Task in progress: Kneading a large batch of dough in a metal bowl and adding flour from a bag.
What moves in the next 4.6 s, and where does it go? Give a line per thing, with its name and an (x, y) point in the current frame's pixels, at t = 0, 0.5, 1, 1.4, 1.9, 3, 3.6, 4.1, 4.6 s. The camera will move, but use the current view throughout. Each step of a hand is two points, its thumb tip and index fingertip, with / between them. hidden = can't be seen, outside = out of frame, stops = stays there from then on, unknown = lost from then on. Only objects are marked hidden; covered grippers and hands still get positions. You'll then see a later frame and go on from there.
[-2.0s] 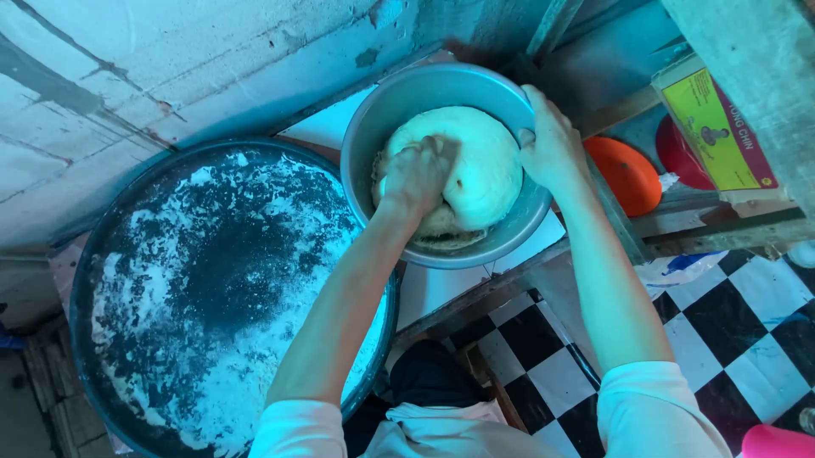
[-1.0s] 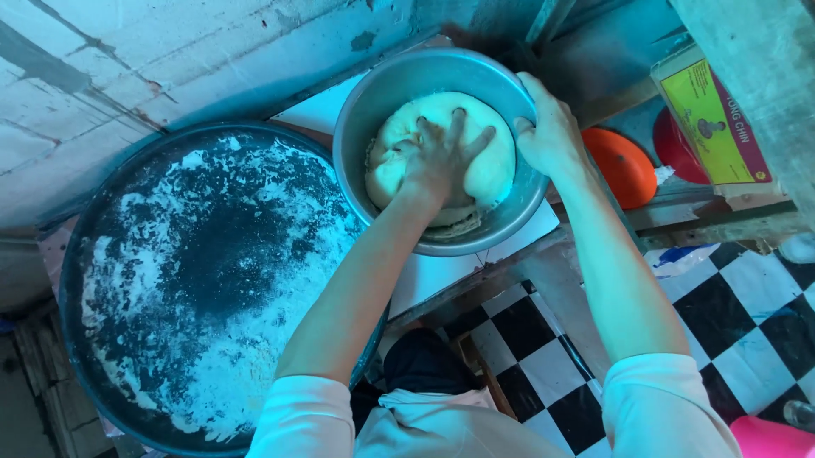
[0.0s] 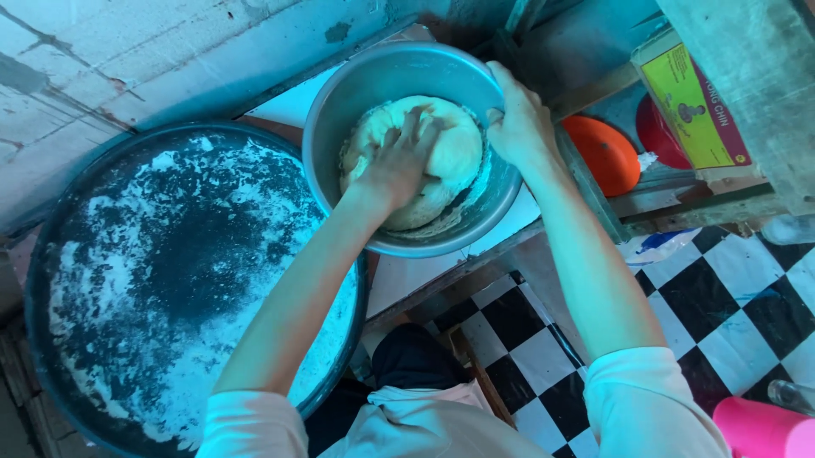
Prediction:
pale lump of dough: (416, 160) (421, 157) (425, 147) (419, 153) (420, 172) (408, 172) (417, 184) (427, 180) (429, 182)
left hand: (423, 171)/(440, 125) (385, 182)/(442, 142) (409, 132)/(443, 124) (475, 184)/(459, 103) (444, 198)/(458, 158) (413, 185)/(430, 129) (430, 187)/(394, 161) (423, 162)/(457, 131) (421, 158)/(445, 138)
right hand: (493, 112)/(495, 60) (493, 113)/(495, 61) (493, 113)/(497, 60) (490, 111)/(492, 58) (493, 115)/(494, 61) (490, 115)/(493, 63) (504, 130)/(512, 78) stops

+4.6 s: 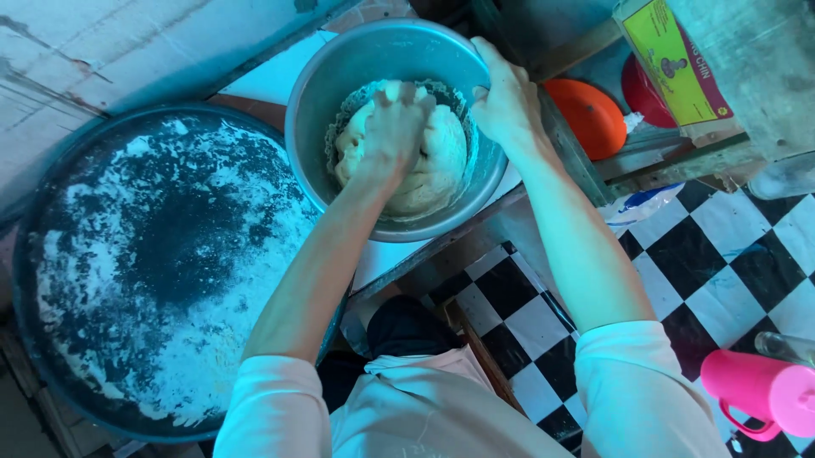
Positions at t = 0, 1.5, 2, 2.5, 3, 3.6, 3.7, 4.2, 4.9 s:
pale lump of dough: (407, 155) (405, 138) (398, 161) (402, 173) (406, 156) (409, 151) (410, 152) (420, 141) (412, 153)
left hand: (398, 132)/(421, 110) (394, 114)/(396, 89) (399, 177)/(415, 131) (412, 188)/(416, 116) (400, 153)/(420, 114) (413, 169)/(404, 109) (424, 181)/(408, 97) (384, 179)/(390, 116) (393, 145)/(403, 131)
right hand: (479, 91)/(479, 37) (473, 92)/(472, 40) (474, 98)/(475, 44) (470, 99)/(473, 44) (468, 93)/(466, 43) stops

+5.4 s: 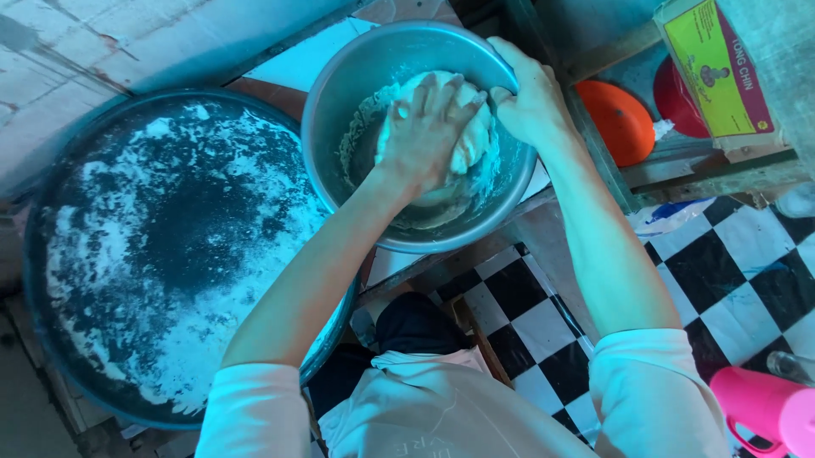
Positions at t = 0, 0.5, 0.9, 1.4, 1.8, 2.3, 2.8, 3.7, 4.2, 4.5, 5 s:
pale lump of dough: (437, 130) (423, 141) (417, 159) (419, 171) (430, 169) (433, 153) (414, 133) (430, 149) (422, 127) (425, 163) (437, 168)
left hand: (449, 174)/(481, 98) (423, 119)/(419, 90) (407, 149)/(410, 105) (413, 158)/(399, 154) (434, 185)/(430, 112) (435, 131)/(431, 104) (413, 136)/(435, 91) (429, 168)/(448, 94) (413, 121)/(420, 71) (428, 190)/(444, 137) (463, 184)/(458, 111)

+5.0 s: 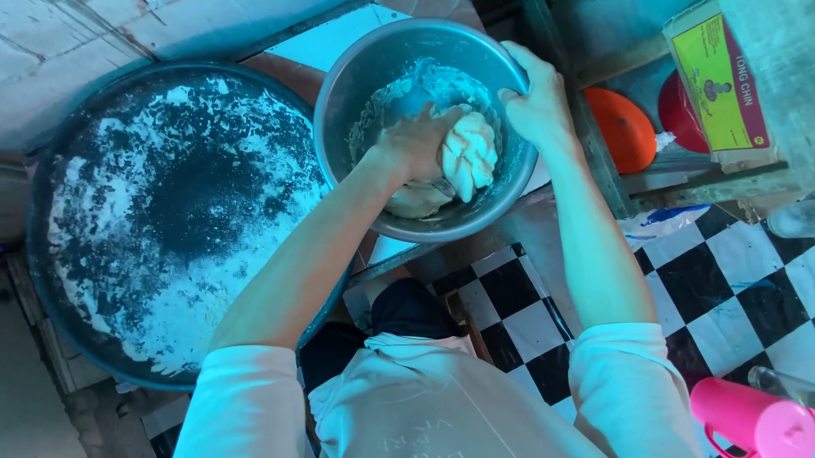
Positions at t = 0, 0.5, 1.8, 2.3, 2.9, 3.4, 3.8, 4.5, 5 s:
pale lump of dough: (442, 160) (425, 127) (428, 130) (414, 160) (420, 141) (416, 148) (428, 130) (433, 148) (438, 128)
left hand: (465, 177)/(469, 107) (422, 95)/(421, 78) (442, 139)/(458, 79) (423, 198)/(421, 132) (414, 121)/(434, 77) (438, 176)/(442, 89) (434, 176)/(460, 112) (438, 202)/(426, 122) (414, 177)/(472, 129)

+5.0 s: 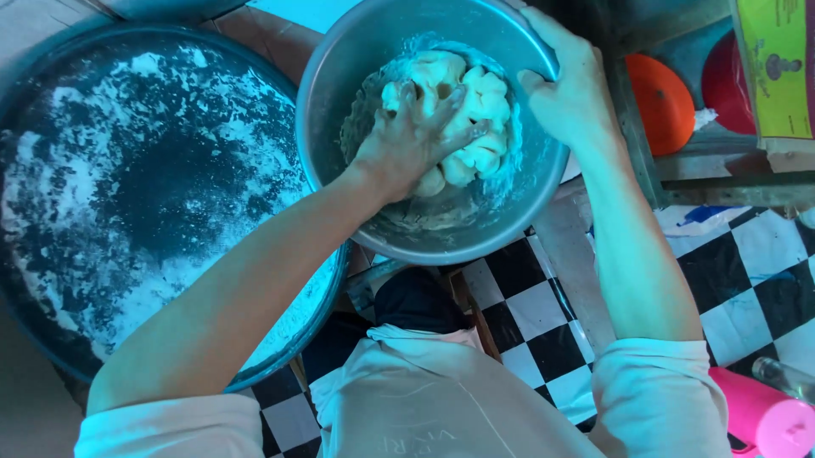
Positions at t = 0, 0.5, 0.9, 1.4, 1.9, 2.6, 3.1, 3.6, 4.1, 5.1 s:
pale lump of dough: (443, 120) (436, 99) (430, 129) (418, 76) (416, 73) (420, 93) (407, 81) (410, 59) (422, 102) (420, 64)
metal mixing bowl: (433, 127) (423, 92) (423, 90) (411, 69) (417, 66) (409, 65) (410, 66) (415, 59) (418, 76) (419, 56)
left hand: (412, 175)/(484, 123) (443, 137)/(436, 87) (439, 105)/(432, 88) (443, 140)/(447, 19) (416, 128)/(472, 52) (435, 76)/(419, 53) (458, 121)/(411, 25) (454, 121)/(463, 9) (441, 75)/(441, 42) (454, 123)/(478, 61)
right hand: (520, 69)/outside (512, 15)/outside (504, 4)/outside outside outside outside outside outside outside outside

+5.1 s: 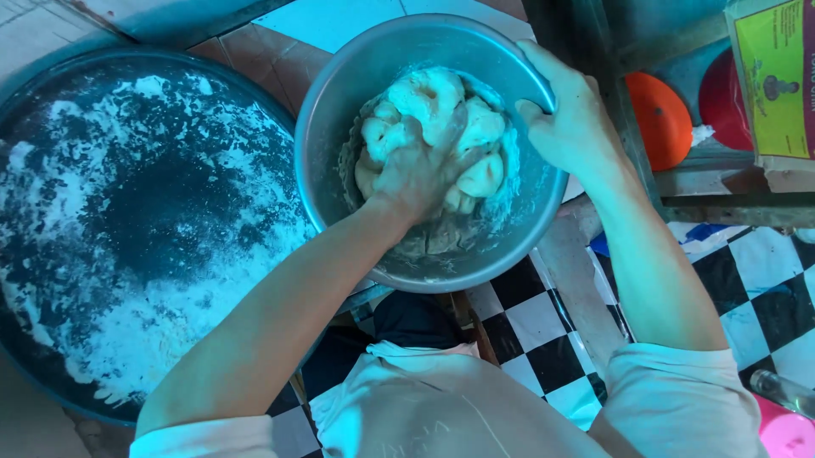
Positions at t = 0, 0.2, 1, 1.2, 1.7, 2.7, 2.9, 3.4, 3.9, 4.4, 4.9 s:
pale lump of dough: (430, 140) (436, 134) (421, 163) (430, 169) (441, 176) (430, 179) (428, 172) (435, 150) (428, 173) (435, 151) (436, 186)
metal mixing bowl: (432, 153) (435, 146) (439, 156) (438, 156) (439, 161) (434, 160) (435, 165) (436, 156) (431, 167) (431, 163) (435, 197)
left hand: (452, 201)/(484, 149) (454, 172)/(476, 115) (436, 169)/(446, 103) (436, 192)/(478, 134) (407, 207)/(478, 234) (390, 218)/(461, 159) (445, 205)/(483, 184) (467, 172)/(454, 89) (412, 250)/(451, 191) (419, 193)/(483, 156) (430, 174)/(436, 127)
right hand: (512, 99)/(508, 42) (519, 82)/(516, 11) (528, 107)/(524, 44) (527, 107)/(535, 40) (525, 103)/(534, 41) (520, 104)/(525, 41) (522, 109)/(528, 48) (519, 96)/(527, 35) (510, 103)/(506, 49) (513, 99)/(510, 51) (508, 124)/(496, 71)

